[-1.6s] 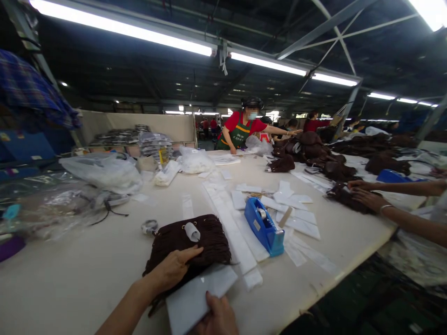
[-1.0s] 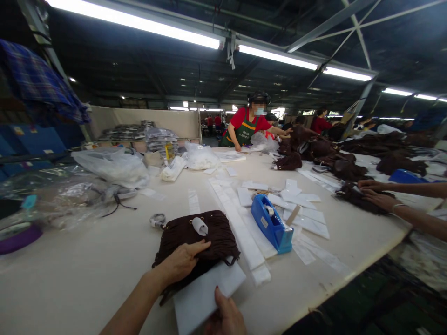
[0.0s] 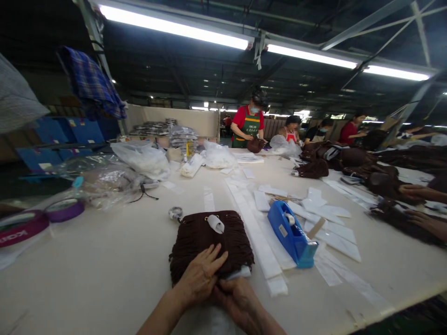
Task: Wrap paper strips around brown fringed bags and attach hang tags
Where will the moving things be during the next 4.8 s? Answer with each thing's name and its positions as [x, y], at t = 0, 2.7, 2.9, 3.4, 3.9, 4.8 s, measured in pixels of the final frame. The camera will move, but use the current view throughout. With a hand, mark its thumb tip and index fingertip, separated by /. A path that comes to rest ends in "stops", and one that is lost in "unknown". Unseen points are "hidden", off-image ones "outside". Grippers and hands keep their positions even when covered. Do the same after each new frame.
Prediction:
translucent paper strip: [209, 200] [213, 251] [221, 249] [212, 245] [212, 241] [214, 248]
left hand: [206, 279]/[226, 254] [209, 272]/[205, 254] [209, 275]/[202, 247] [208, 278]/[206, 246] [203, 278]/[215, 250] [215, 284]/[218, 261]
right hand: [219, 286]/[221, 270] [216, 260]/[209, 258] [224, 251]/[218, 247] [223, 254]/[211, 244] [217, 265]/[204, 265] [220, 217]/[213, 215]

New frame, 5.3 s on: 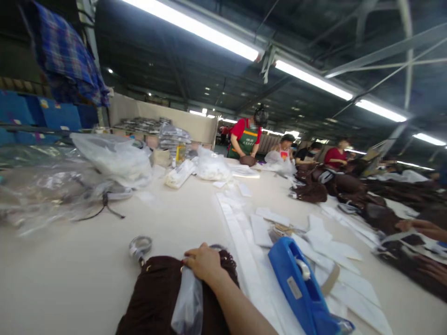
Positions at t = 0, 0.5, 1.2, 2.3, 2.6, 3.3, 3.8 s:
brown fringed bag: [180, 300] [184, 317] [183, 331] [188, 331] outside outside [191, 333]
translucent paper strip: [189, 300] [193, 302] outside outside outside outside outside
right hand: [186, 256]/[187, 255] [213, 315]/[189, 301] [184, 318]/[179, 324] outside outside outside outside

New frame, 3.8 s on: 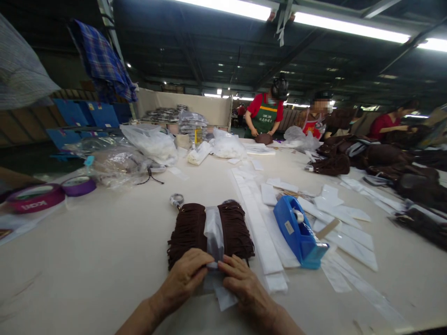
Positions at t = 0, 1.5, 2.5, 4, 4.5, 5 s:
translucent paper strip: [214, 247] [217, 237] [213, 229] hidden [212, 231] [209, 229]
piece of clear tape: hidden hidden hidden [320, 260] [243, 247] [211, 226]
left hand: [207, 269]/[216, 265] [209, 265]/[210, 250] [213, 254]/[222, 238] unknown
right hand: [227, 291]/[221, 292] [219, 238]/[217, 242] [215, 226]/[217, 234] [326, 261]/[327, 272] [245, 248]/[251, 258] [217, 225]/[217, 229]

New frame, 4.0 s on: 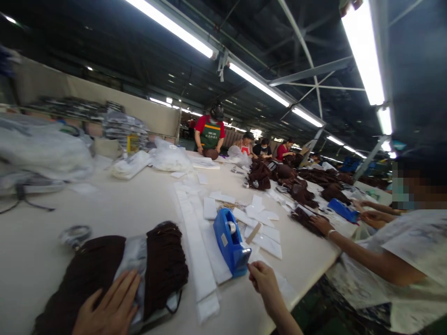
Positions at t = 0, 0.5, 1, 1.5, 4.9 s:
brown fringed bag: hidden [130, 284] [131, 286] [132, 287] [112, 311]
translucent paper strip: hidden [130, 269] [127, 266] [129, 265] [114, 306]
piece of clear tape: [247, 264] [172, 279] [135, 261] [140, 263] hidden
right hand: [250, 264]/[252, 274] [174, 278]/[181, 288] [143, 258]/[143, 263] [139, 262]/[140, 247] [226, 244]/[208, 236]

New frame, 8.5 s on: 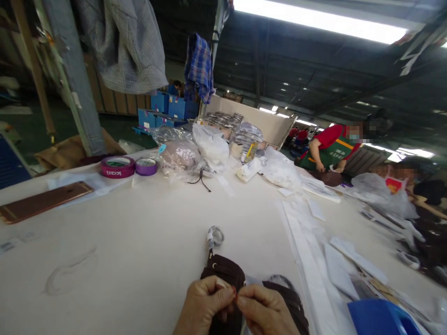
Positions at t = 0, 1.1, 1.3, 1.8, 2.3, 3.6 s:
brown fringed bag: [248, 305] [241, 303] [241, 302] [248, 301] [246, 301] [238, 302]
brown hang tag with string: [228, 307] [218, 282] [214, 280] [207, 283] [205, 286] [197, 285]
left hand: [236, 286]/[229, 302] [215, 246]/[209, 255] [211, 248]/[209, 254] [209, 245]/[207, 255] [209, 245]/[207, 255] [190, 252]/[192, 258]
right hand: [236, 296]/[235, 313] [222, 247]/[218, 255] [219, 254]/[218, 267] [216, 253]/[215, 266] [214, 255]/[213, 268] [208, 261]/[195, 257]

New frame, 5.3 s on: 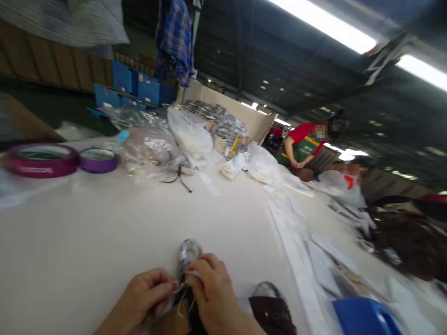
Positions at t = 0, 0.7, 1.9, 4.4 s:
brown hang tag with string: [175, 319] [155, 331] [138, 300] hidden
right hand: [187, 283]/[179, 284] [178, 325]/[164, 322] [189, 289]/[178, 293] unknown

